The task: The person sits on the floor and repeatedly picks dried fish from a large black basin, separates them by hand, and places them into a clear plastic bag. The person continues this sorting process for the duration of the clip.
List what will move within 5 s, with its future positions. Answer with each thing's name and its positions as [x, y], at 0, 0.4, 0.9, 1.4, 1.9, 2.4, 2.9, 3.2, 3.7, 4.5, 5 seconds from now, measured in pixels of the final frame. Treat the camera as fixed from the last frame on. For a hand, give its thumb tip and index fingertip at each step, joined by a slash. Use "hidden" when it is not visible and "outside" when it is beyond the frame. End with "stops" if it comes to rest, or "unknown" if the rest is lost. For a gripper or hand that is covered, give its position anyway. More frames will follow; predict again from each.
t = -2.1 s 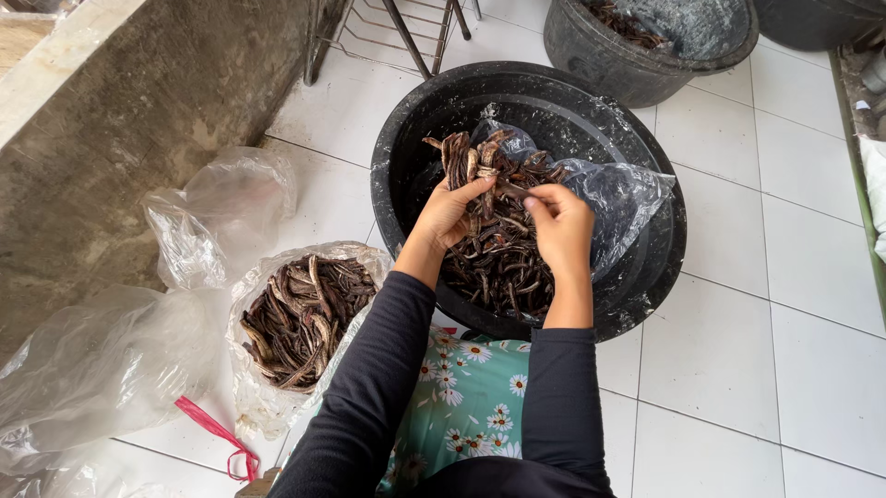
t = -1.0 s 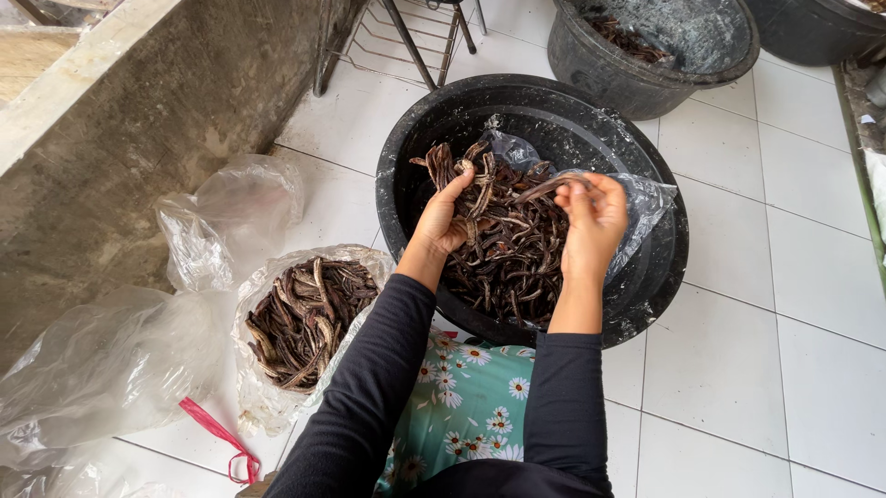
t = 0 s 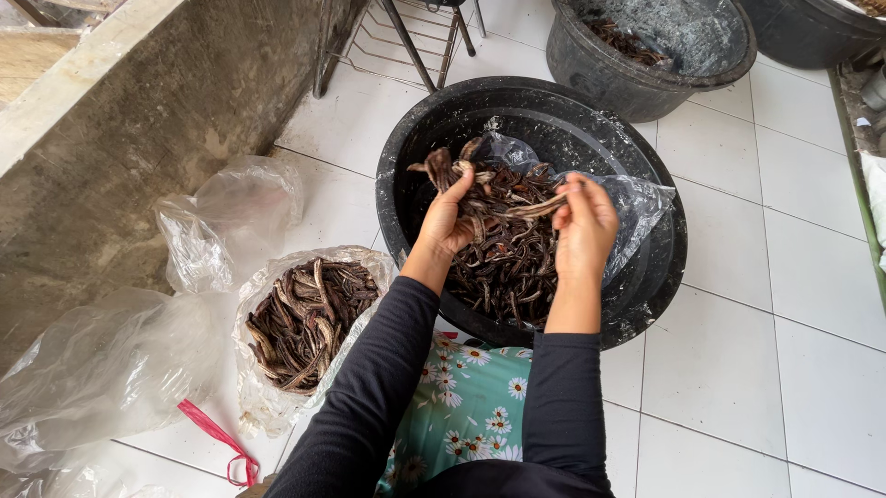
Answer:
bunch of dried fish: [460, 183] [491, 194] [489, 192] [494, 197] [486, 187] [484, 187] [479, 190] [503, 210] [502, 204] [487, 211] [474, 218]
left hand: [469, 170]/[473, 175] [499, 186]/[506, 183] [506, 201]/[507, 196] [506, 209]/[510, 201] [499, 198]/[501, 191] [495, 195]/[496, 195] [499, 204]/[497, 199] [525, 220]/[525, 217] [496, 185]/[514, 187] [490, 179]/[504, 190] [470, 191]/[487, 204]
right hand: [570, 182]/[565, 173] [497, 220]/[502, 185] [515, 203]/[513, 193] [537, 186]/[536, 180] [524, 200]/[534, 173] [523, 207]/[529, 175] [560, 190]/[575, 170] [518, 191]/[526, 192] [533, 191]/[526, 179] [508, 195]/[511, 189] [560, 178]/[574, 163]

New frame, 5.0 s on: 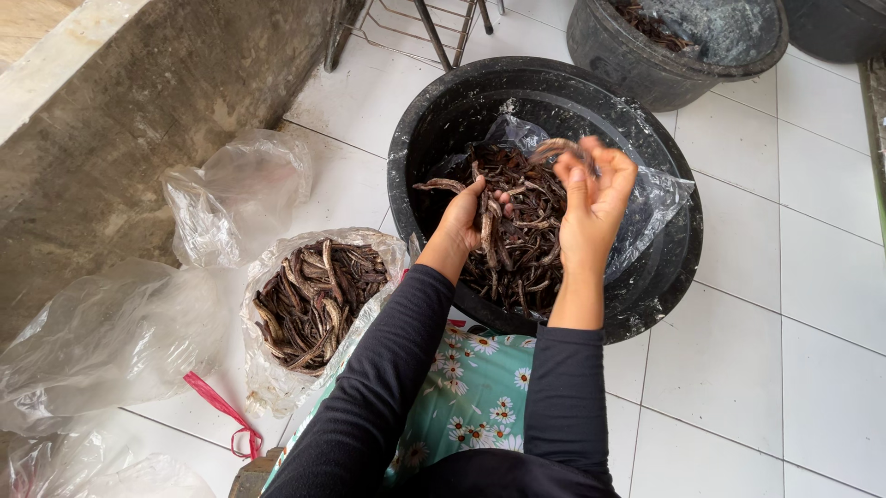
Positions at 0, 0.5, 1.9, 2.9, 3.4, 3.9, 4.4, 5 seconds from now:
bunch of dried fish: [482, 205] [475, 200] [483, 194] [481, 185] [458, 185] [481, 180] [481, 186] [504, 192]
left hand: [480, 176]/[496, 191] [448, 165]/[466, 171] [522, 197]/[521, 190] [475, 164]/[481, 163] [457, 158]/[461, 157] [508, 187]/[509, 172] [505, 178]/[512, 177] [504, 203]/[501, 184]
right hand: [578, 167]/[594, 152] [491, 236]/[515, 176] [590, 183]/[590, 176] [547, 186]/[554, 176] [597, 185]/[606, 176] [621, 178]/[628, 175] [579, 179]/[584, 172] [518, 203]/[538, 178]

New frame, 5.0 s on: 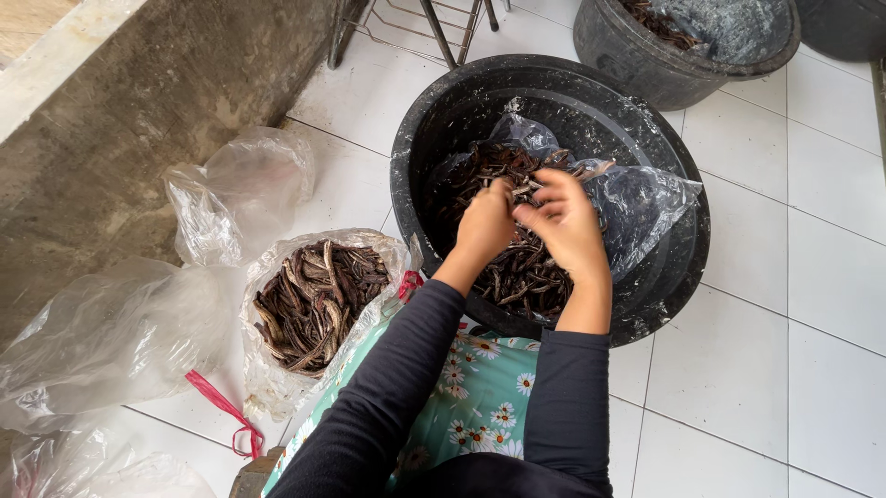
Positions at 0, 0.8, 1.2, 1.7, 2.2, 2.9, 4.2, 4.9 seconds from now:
bunch of dried fish: hidden hidden hidden hidden [334, 278] [337, 283] [480, 147] [531, 196]
left hand: [510, 205]/[506, 186] [304, 290]/[328, 278] [311, 314]/[355, 257] [339, 298]/[371, 280] [320, 313]/[345, 290] [321, 315]/[338, 308] [467, 140]/[460, 130] [539, 210]/[537, 188]
right hand: [523, 205]/[544, 180] [559, 184]/[590, 159] [554, 189]/[580, 163] [552, 190]/[574, 166] [553, 191]/[576, 166] [554, 189]/[570, 171] [548, 189]/[547, 147] [576, 205]/[570, 186]

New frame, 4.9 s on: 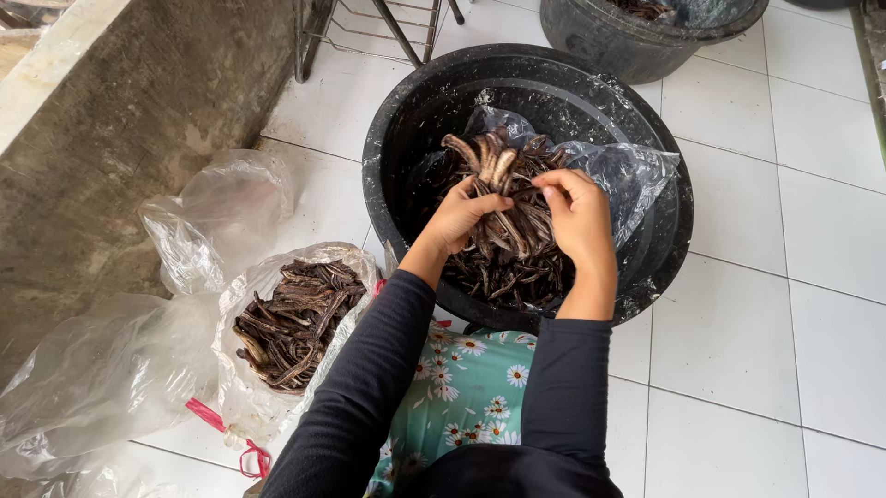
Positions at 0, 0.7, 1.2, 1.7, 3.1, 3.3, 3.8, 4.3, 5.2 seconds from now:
bunch of dried fish: [498, 191] [515, 232] [499, 226] [479, 195] [453, 174] [457, 171] [461, 171] [475, 175] [503, 221]
left hand: [506, 204]/[504, 183] [507, 256]/[519, 227] [496, 238]/[504, 212] [472, 169]/[476, 171] [441, 158]/[459, 167] [432, 155]/[449, 162] [433, 154]/[454, 160] [476, 166]/[487, 171] [499, 208]/[507, 199]
right hand: [543, 196]/[534, 178] [538, 182]/[536, 168] [568, 171]/[593, 152] [514, 191]/[516, 185] [469, 226]/[473, 209] [484, 223]/[485, 209] [473, 218]/[480, 206] [480, 215]/[497, 178] [511, 178]/[521, 163]

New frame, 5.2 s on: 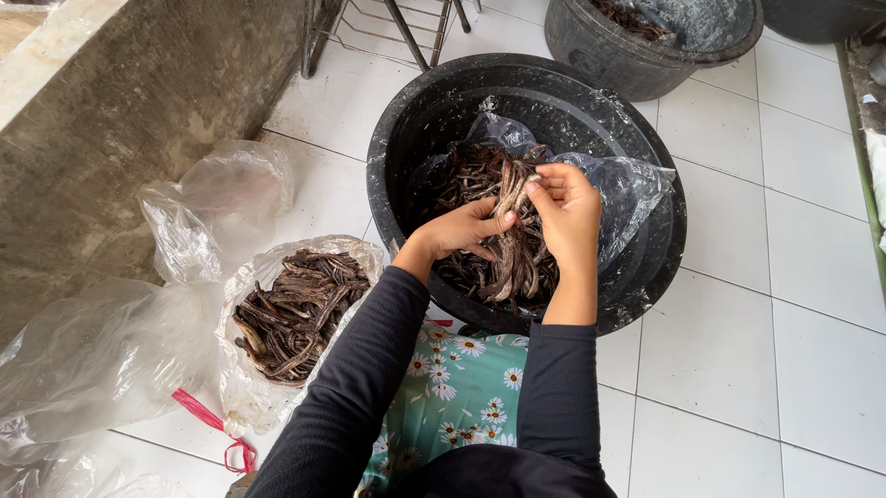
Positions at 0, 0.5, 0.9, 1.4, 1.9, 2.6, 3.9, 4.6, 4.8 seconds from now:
bunch of dried fish: [515, 224] [498, 214] [522, 224] [485, 222] [476, 231] stops
left hand: [512, 211]/[518, 203] [490, 180]/[495, 183] [519, 209]/[531, 203] [474, 160]/[502, 190] [491, 178]/[509, 221] [496, 201]/[525, 209] [503, 191]/[520, 189] [496, 181]/[517, 185] [490, 173]/[516, 185]
right hand: [527, 182]/[538, 167] [575, 178]/[592, 167] [537, 188]/[539, 178] [578, 169]/[614, 148] [534, 188]/[533, 185] [547, 180]/[562, 164] [565, 167]/[568, 160] [561, 182]/[569, 167] [507, 211]/[507, 181]

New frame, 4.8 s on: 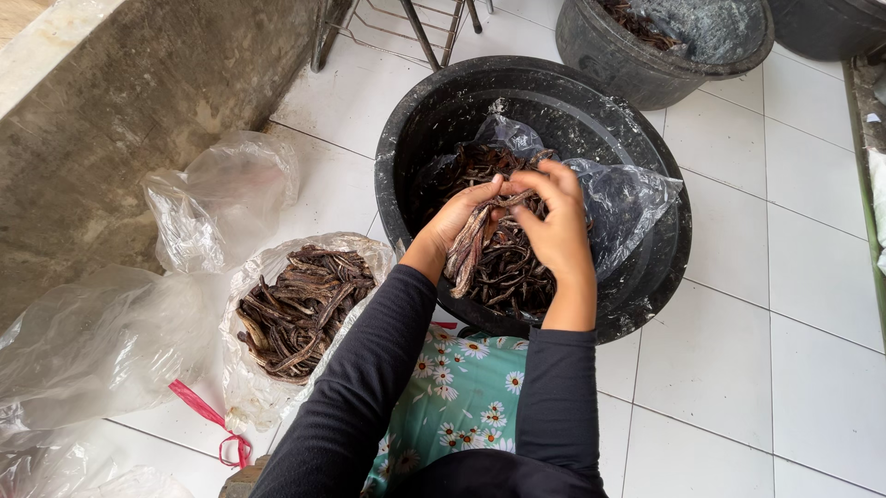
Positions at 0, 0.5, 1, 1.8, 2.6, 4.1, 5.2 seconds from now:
bunch of dried fish: [478, 232] [475, 223] [484, 208] [479, 202] [474, 195] [481, 192] [482, 181]
left hand: [498, 172]/[524, 185] [427, 181]/[468, 187] [470, 163]/[473, 178] [483, 164]/[499, 167] [480, 184]/[487, 154] [497, 189]/[490, 174] [492, 172]/[485, 161]
right hand: [514, 211]/[516, 181] [528, 181]/[562, 160] [478, 222]/[486, 187] [527, 191]/[530, 178] [506, 202]/[513, 190] [501, 229]/[501, 206] [500, 216]/[504, 187]

